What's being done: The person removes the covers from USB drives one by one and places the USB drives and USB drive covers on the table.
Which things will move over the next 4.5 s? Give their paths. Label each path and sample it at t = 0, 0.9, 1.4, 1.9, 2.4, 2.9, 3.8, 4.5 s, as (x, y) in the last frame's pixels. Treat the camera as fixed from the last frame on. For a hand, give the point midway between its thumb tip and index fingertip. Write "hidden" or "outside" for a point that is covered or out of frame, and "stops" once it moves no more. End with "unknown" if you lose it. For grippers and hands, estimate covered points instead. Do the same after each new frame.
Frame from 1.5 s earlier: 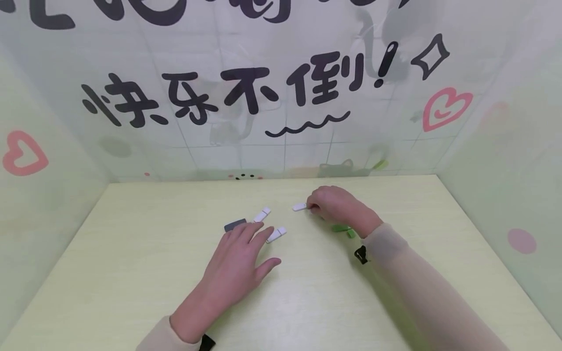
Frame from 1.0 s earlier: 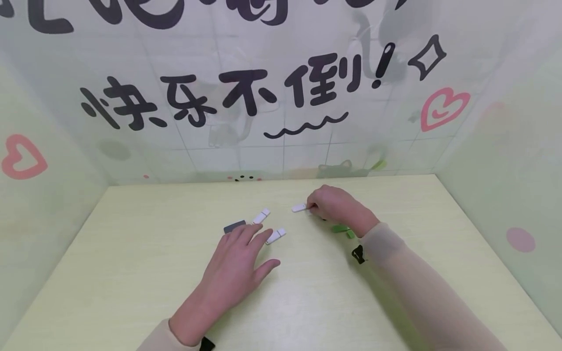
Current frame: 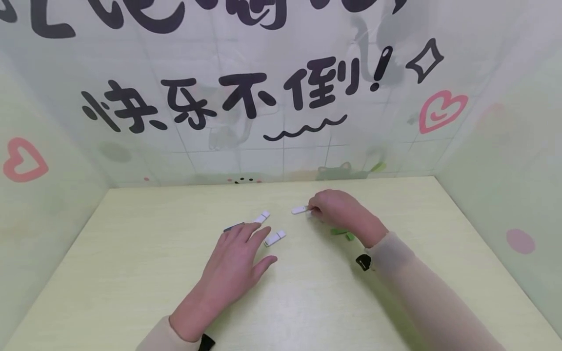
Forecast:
white USB drive: (273, 239) (273, 239) (278, 236) (277, 236) (276, 235) (277, 231) (282, 233) (288, 235)
white USB cap: (281, 234) (281, 234) (283, 234) (283, 235) (282, 235) (284, 231) (289, 232) (294, 236)
left hand: (264, 243) (264, 230) (267, 234) (265, 238) (263, 238) (267, 236) (271, 233) (277, 237)
right hand: (304, 215) (306, 228) (311, 231) (312, 233) (311, 234) (309, 232) (292, 230) (287, 237)

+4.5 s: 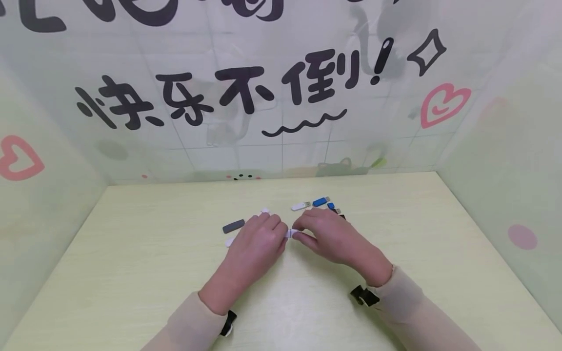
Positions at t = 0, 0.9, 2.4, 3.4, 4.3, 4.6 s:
left hand: (276, 235) (278, 234) (281, 236) (284, 236) stops

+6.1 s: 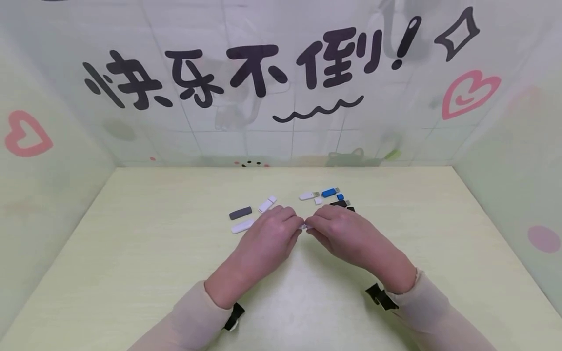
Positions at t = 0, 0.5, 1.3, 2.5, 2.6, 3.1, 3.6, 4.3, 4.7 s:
white USB drive: (301, 227) (301, 226) (297, 224) (312, 212) (313, 211) (317, 212) stops
left hand: (293, 228) (292, 226) (288, 225) (301, 212) (302, 210) (306, 207) stops
right hand: (301, 231) (304, 229) (317, 228) (338, 237) stops

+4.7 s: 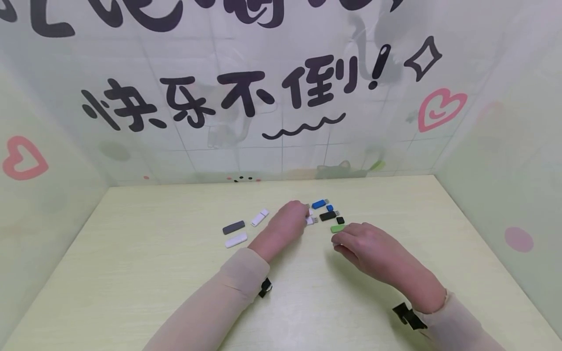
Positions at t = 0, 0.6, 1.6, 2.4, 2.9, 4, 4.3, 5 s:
left hand: (298, 218) (295, 216) (265, 238) (262, 250) (262, 251) (259, 248) (258, 240) (253, 221)
right hand: (329, 248) (324, 241) (315, 229) (309, 228) (309, 228) (310, 227) (309, 227) (307, 232)

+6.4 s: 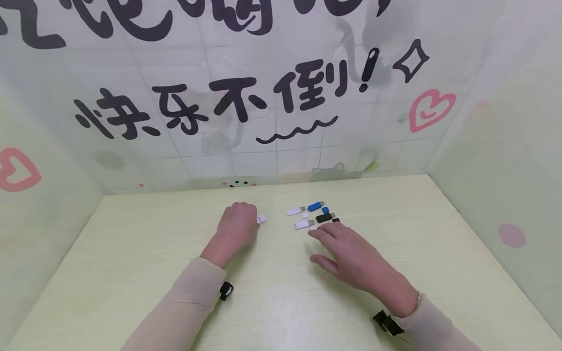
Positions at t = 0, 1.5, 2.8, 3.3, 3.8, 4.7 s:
white USB drive with cap: (261, 218) (266, 228) (284, 243) stops
left hand: (246, 225) (253, 230) (273, 244) stops
right hand: (303, 246) (296, 237) (282, 244) stops

